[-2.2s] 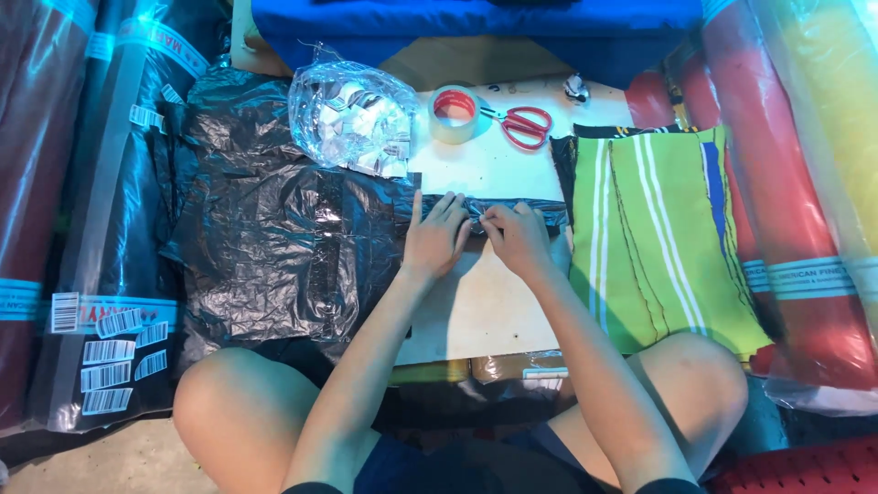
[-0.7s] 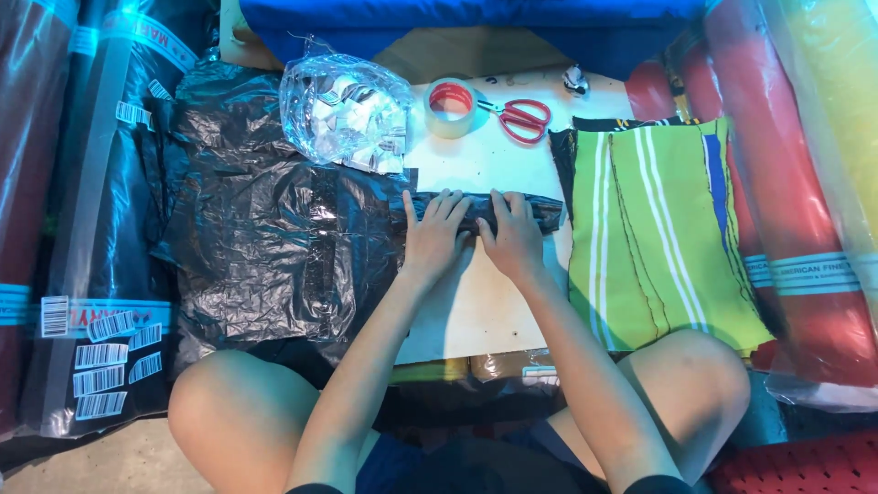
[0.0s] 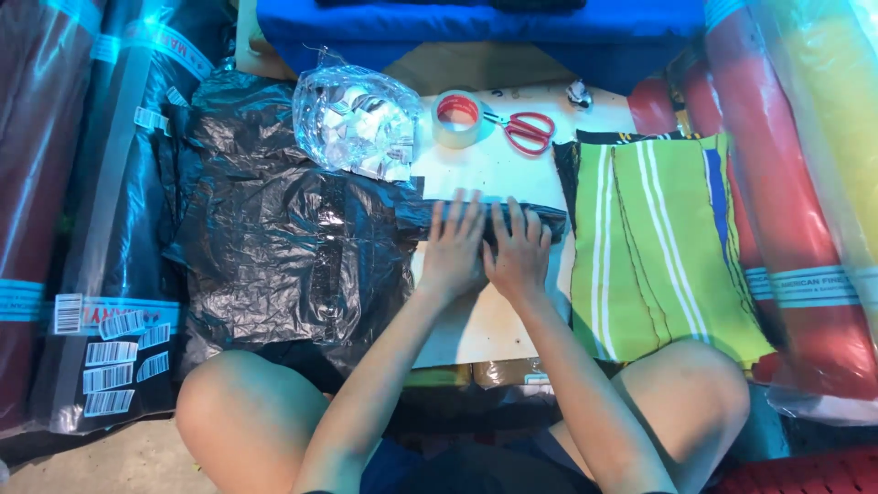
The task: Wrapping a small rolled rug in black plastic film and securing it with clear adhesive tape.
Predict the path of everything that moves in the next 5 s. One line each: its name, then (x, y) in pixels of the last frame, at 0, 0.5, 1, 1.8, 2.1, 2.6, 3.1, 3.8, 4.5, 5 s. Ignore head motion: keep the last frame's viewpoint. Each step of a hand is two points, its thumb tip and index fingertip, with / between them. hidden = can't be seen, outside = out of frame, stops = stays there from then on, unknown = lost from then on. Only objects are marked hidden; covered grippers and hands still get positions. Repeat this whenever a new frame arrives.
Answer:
small rolled rug wrapped in black plastic: (484, 222) (487, 218) (483, 217) (479, 217) (481, 218) (478, 215) (479, 223) (483, 222) (521, 216) (521, 216)
roll of clear tape with red core: (457, 118) (457, 118) (457, 118) (457, 118) (457, 118) (457, 118) (457, 118) (463, 116) (476, 191) (464, 211)
left hand: (478, 244)/(484, 207) (478, 249)/(470, 200) (474, 244)/(437, 201) (468, 247)/(434, 191) (473, 246)/(439, 196) (470, 243)/(438, 196) (447, 251)/(415, 194) (470, 259)/(465, 226) (449, 211)/(424, 182) (456, 222)/(439, 175)
right hand: (483, 238)/(494, 206) (492, 239)/(521, 205) (490, 241)/(518, 206) (487, 244)/(525, 201) (489, 245)/(521, 202) (490, 242)/(518, 203) (508, 235)/(537, 190) (456, 167)/(456, 152) (494, 211)/(493, 206) (483, 243)/(478, 237)

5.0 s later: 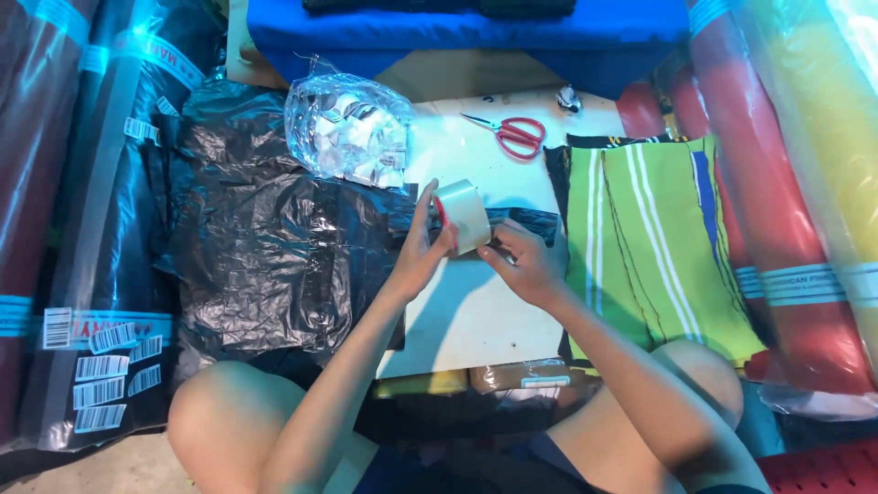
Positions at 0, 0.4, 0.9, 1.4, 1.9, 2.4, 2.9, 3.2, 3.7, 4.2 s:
roll of clear tape with red core: (462, 215) (472, 213) (474, 209) (476, 217) (473, 220) (476, 214) (480, 220) (482, 220) (484, 223) (475, 235)
left hand: (455, 226)/(437, 180) (480, 251)/(461, 179) (482, 243)/(448, 181) (481, 251)/(465, 203) (488, 254)/(452, 208) (479, 245)/(452, 214) (466, 234)/(450, 220) (458, 239)/(454, 226) (455, 240)/(454, 238) (446, 239)/(446, 238)
right hand: (481, 247)/(476, 241) (497, 236)/(486, 230) (503, 233)/(489, 234) (500, 231)/(486, 237) (499, 230)/(491, 239) (486, 232)/(490, 225) (480, 238)/(489, 225) (477, 243)/(484, 231) (473, 248)/(481, 239) (477, 237)/(485, 234)

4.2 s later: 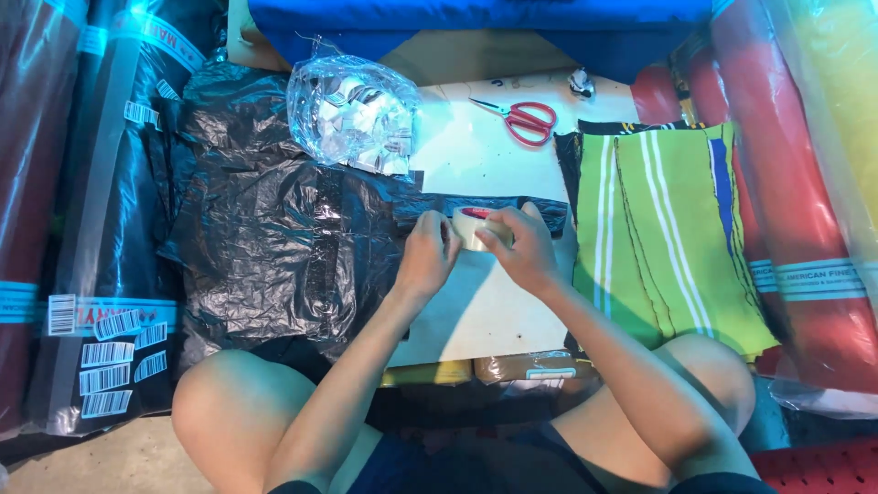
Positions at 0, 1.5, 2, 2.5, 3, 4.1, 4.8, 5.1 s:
roll of clear tape with red core: (476, 228) (472, 216) (478, 224) (491, 223) (483, 224) (474, 208) (465, 190) (462, 192)
red-handled scissors: (521, 119) (521, 119) (521, 119) (521, 119) (521, 119) (521, 119) (506, 154) (514, 152)
left hand: (448, 232)/(448, 230) (454, 221)/(448, 214) (454, 224)/(458, 226) (440, 215)/(443, 211) (439, 218)/(452, 212) (447, 219)/(445, 218) (440, 209)/(435, 215) (438, 204)/(431, 211)
right hand: (478, 230)/(487, 226) (480, 231)/(489, 226) (485, 228)/(497, 229) (518, 215)/(515, 224) (508, 222)/(509, 226) (515, 167)/(514, 158) (519, 168)/(529, 154) (523, 167)/(533, 161)

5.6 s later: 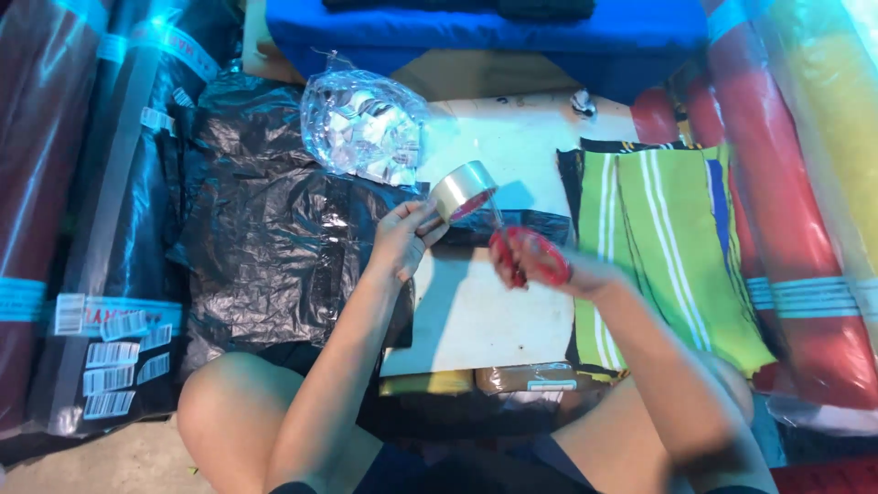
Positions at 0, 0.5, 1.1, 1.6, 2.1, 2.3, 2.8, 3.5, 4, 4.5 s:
roll of clear tape with red core: (464, 192) (465, 187) (465, 191) (469, 182) (455, 175) stops
red-handled scissors: (519, 250) (483, 254) (469, 250) (483, 236) (543, 150) stops
left hand: (432, 201)/(426, 209) (434, 199)/(427, 208) (434, 204)/(429, 211) (424, 205)/(427, 207) (434, 215)/(441, 211) (436, 213)/(443, 211) (443, 208)/(451, 206) (459, 221)/(462, 217) (487, 243)/(470, 201) (454, 242)/(457, 222)
right hand: (521, 239)/(492, 256) (477, 248)/(468, 267) (469, 238)/(456, 260) (470, 231)/(471, 241) (537, 176)/(550, 155) (525, 180)/(527, 173) (496, 209)/(495, 232) (506, 210)/(489, 223) (480, 236)/(473, 246) (509, 202)/(508, 202)

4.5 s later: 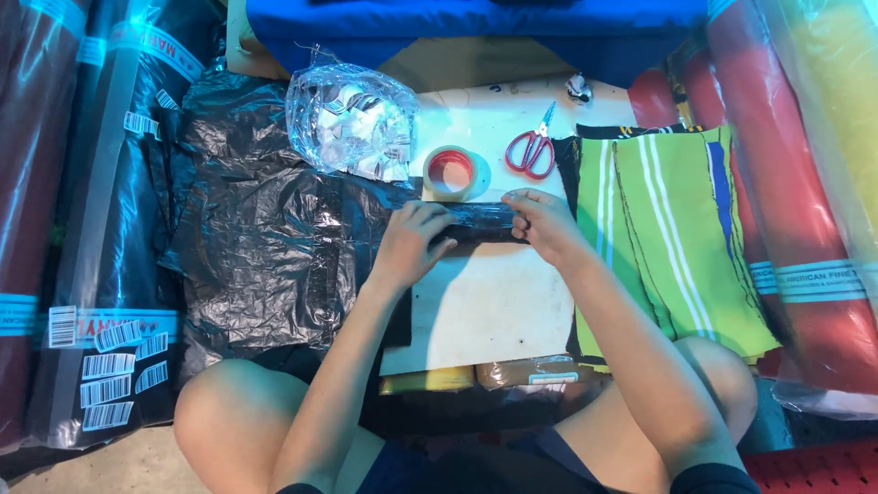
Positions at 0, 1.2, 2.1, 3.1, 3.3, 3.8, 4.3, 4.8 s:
left hand: (451, 241)/(453, 220) (447, 218)/(433, 231) (449, 223)/(434, 231) (450, 231)/(454, 221) (448, 231)/(449, 228) (451, 230)/(454, 212) (449, 227)/(452, 210) (452, 197)/(456, 188)
right hand: (507, 198)/(506, 198) (470, 217)/(469, 218) (475, 244)/(475, 221) (470, 265)/(468, 228) (469, 267)/(474, 228) (467, 267)/(480, 226) (473, 261)/(484, 220) (476, 255)/(487, 224)

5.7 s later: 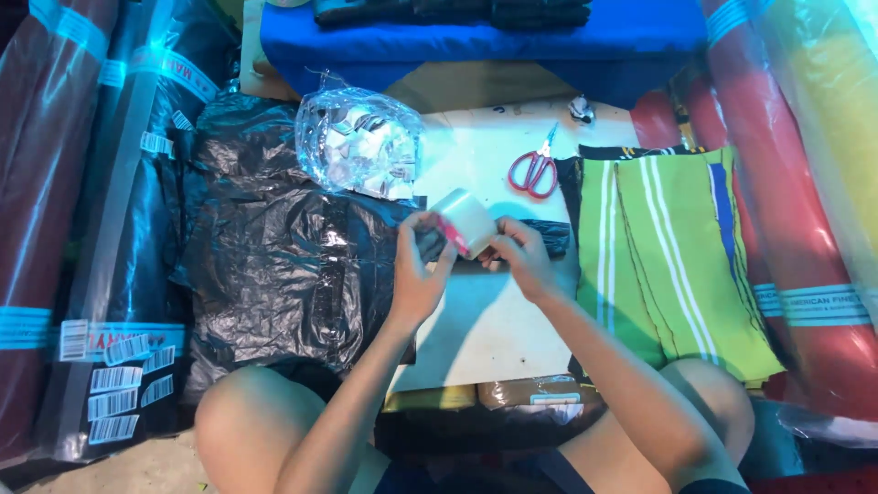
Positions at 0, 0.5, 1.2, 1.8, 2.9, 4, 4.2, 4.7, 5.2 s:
roll of clear tape with red core: (465, 224) (463, 235) (475, 237) (476, 238) (481, 237) (481, 238) (479, 238) (480, 241) (484, 235)
left hand: (452, 242)/(432, 213) (474, 260)/(451, 228) (462, 247)/(444, 230) (449, 244)/(445, 235) (457, 249)/(446, 242) (449, 245)/(450, 245) (449, 249)/(449, 253) (447, 248)/(448, 252) (456, 242)/(449, 236)
right hand: (497, 231)/(487, 238) (484, 241)/(479, 249) (484, 237)/(496, 212) (471, 248)/(491, 210) (480, 243)/(500, 209) (475, 253)/(502, 213) (473, 255)/(499, 215) (471, 256)/(498, 218) (478, 250)/(505, 213)

